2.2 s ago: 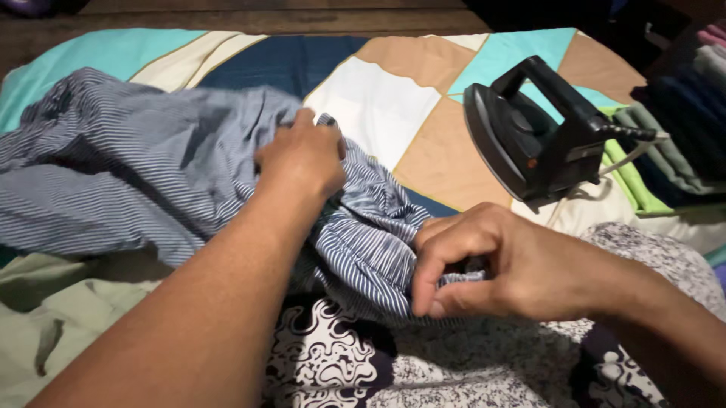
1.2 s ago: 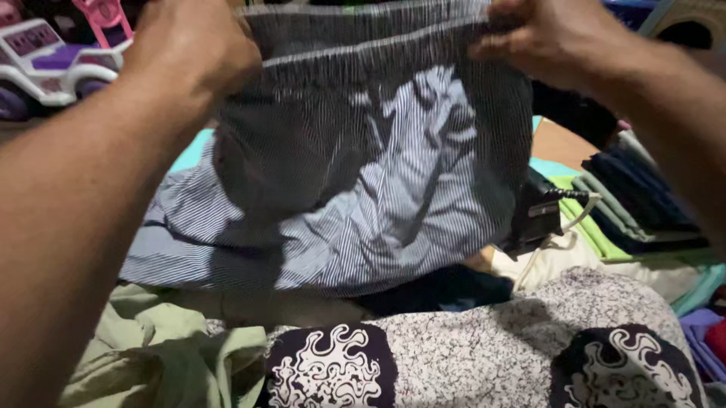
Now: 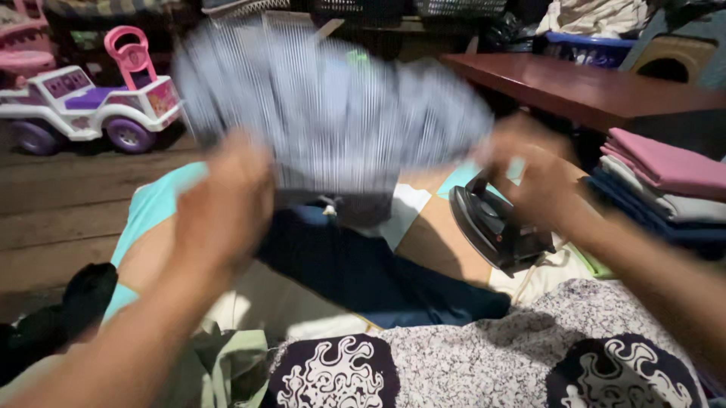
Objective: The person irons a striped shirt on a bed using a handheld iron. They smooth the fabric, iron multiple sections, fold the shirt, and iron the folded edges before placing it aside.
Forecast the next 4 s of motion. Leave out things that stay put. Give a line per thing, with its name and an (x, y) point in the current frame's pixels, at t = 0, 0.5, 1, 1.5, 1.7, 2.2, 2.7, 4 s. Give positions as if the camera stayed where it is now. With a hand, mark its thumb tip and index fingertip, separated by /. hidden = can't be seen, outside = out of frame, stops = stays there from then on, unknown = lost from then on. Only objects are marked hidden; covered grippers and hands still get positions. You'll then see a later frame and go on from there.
blue and white striped garment: (323, 119) (350, 234) (353, 194) (343, 135) (349, 142) (357, 183) (360, 187) (356, 175)
left hand: (259, 194)/(262, 182) (315, 302)/(299, 305) (281, 184)/(271, 171) (241, 68)/(249, 67) (244, 103)/(260, 97) (311, 233)/(304, 225) (290, 207)/(279, 198) (358, 73)/(367, 92)
right hand: (493, 190)/(475, 180) (446, 288)/(437, 282) (467, 200)/(442, 194) (455, 55)/(433, 61) (468, 89)/(423, 84) (440, 113)/(429, 105) (471, 156)/(450, 156) (385, 146)/(373, 120)

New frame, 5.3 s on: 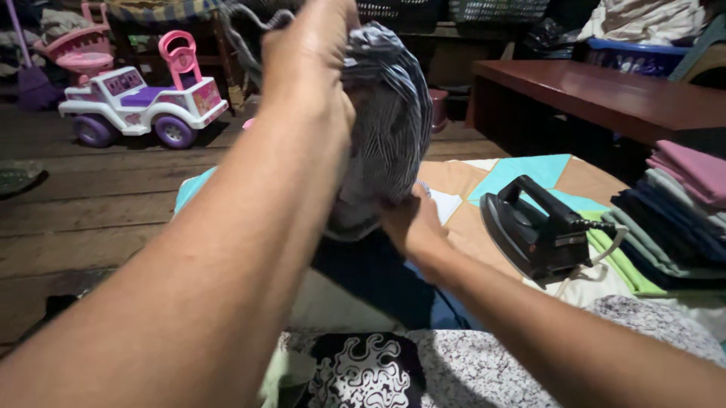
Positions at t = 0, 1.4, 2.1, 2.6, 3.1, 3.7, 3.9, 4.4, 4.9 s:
blue and white striped garment: (374, 130) (336, 214) (288, 216) (302, 218) (270, 216) (284, 223) (285, 220) (287, 218) (293, 221)
left hand: (351, 9)/(347, 19) (210, 186)/(207, 158) (349, 265)/(350, 235) (291, 200)/(294, 189) (321, 205)/(334, 184) (393, 274)/(389, 264) (402, 273)/(401, 251) (404, 273)/(407, 267) (415, 284)/(423, 276)
right hand: (380, 203)/(394, 192) (420, 286)/(406, 229) (439, 239)/(457, 234) (464, 168)/(465, 171) (445, 193)/(444, 199) (421, 216)/(430, 210) (419, 212)/(420, 204) (421, 191)/(421, 179) (446, 190)/(453, 160)

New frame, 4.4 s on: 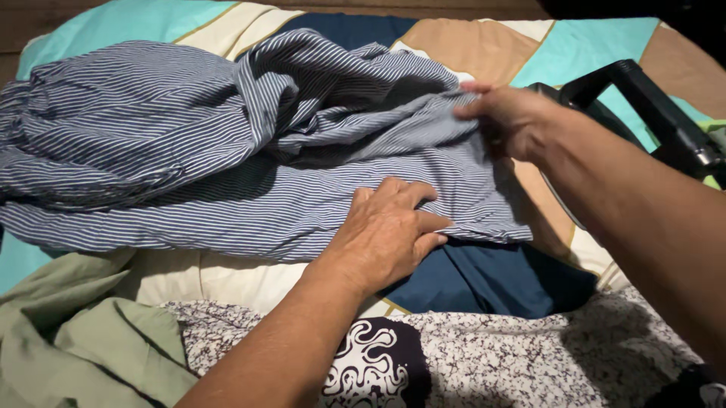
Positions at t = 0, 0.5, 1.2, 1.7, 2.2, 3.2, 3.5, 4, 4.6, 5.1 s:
blue and white striped garment: (255, 147) (265, 151) (248, 153) (275, 151) (257, 129) (273, 131) (269, 140) (271, 140) (281, 149) (236, 149)
left hand: (444, 243)/(445, 229) (462, 264)/(471, 248) (343, 53)/(295, 25) (420, 229)/(451, 195) (297, 171)/(328, 119) (161, 23)/(170, 2) (244, 190)/(273, 158) (204, 93)/(222, 45) (223, 171)/(255, 167) (336, 144)/(360, 132)
right hand: (460, 104)/(459, 84) (495, 103)/(513, 52) (455, 119)/(450, 106) (554, 79)/(499, 91) (568, 95)/(551, 106) (584, 7)/(560, 17) (517, 159)/(514, 150) (554, 28)/(542, 45) (527, 194)/(532, 176) (521, 200)/(560, 145)

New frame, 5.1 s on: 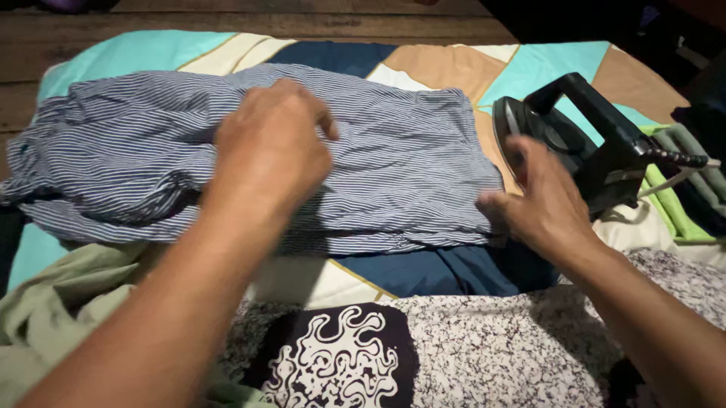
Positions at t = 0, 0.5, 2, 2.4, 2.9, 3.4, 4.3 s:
blue and white striped garment: (216, 153) (247, 163) (247, 163) (232, 159) (266, 154) (230, 169) (230, 169)
black clothes iron: (573, 142) (573, 142) (448, 172) (446, 169) (446, 169) (446, 169) (408, 156)
left hand: (307, 145)/(330, 135) (389, 221)/(391, 184) (367, 204)/(368, 190) (308, 121)/(316, 117) (278, 78)/(282, 70) (283, 90)/(287, 53) (336, 202)/(319, 166)
right hand: (481, 195)/(512, 144) (422, 176)/(423, 148) (448, 127)/(447, 107) (454, 77)/(447, 81) (447, 72)/(444, 77) (482, 53)/(473, 56) (388, 100)/(408, 105)

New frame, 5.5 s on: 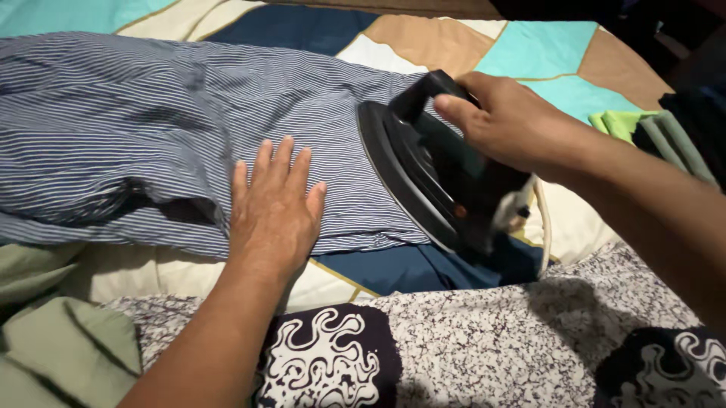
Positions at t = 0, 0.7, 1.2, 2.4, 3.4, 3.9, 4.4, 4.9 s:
black clothes iron: (442, 164) (371, 172) (394, 169) (410, 107) (351, 191) (451, 188) (460, 143) (474, 175)
left hand: (323, 186)/(304, 147) (268, 153)/(246, 121) (312, 185)/(300, 152) (309, 195)/(300, 161) (260, 166)/(242, 127) (329, 132)/(326, 100) (381, 192)/(370, 157) (380, 196)/(370, 161)
right hand: (440, 105)/(451, 117) (352, 118)/(362, 110) (390, 100)/(389, 98) (398, 54)/(401, 12) (344, 152)/(316, 101) (450, 144)/(454, 84) (470, 96)/(479, 44) (483, 130)/(488, 79)

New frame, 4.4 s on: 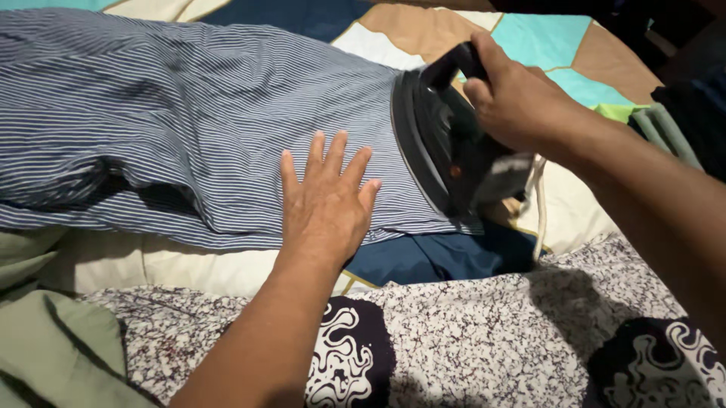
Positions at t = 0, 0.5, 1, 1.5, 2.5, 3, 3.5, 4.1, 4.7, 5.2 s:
black clothes iron: (456, 136) (468, 168) (464, 117) (458, 126) (390, 154) (358, 118) (378, 208) (443, 140) (454, 120) (469, 120)
left hand: (378, 182)/(367, 147) (377, 186)/(367, 151) (378, 188)/(368, 152) (375, 190)/(365, 153) (346, 187)/(322, 147) (317, 157)/(302, 124) (268, 102)/(248, 65) (358, 185)/(349, 152) stops
right hand: (470, 86)/(480, 33) (482, 120)/(488, 69) (470, 64)/(487, 22) (465, 71)/(475, 48) (395, 103)/(385, 56) (356, 71)/(340, 36) (375, 177)/(356, 103) (449, 93)/(455, 49) (457, 66)/(470, 20) (481, 71)/(492, 22)

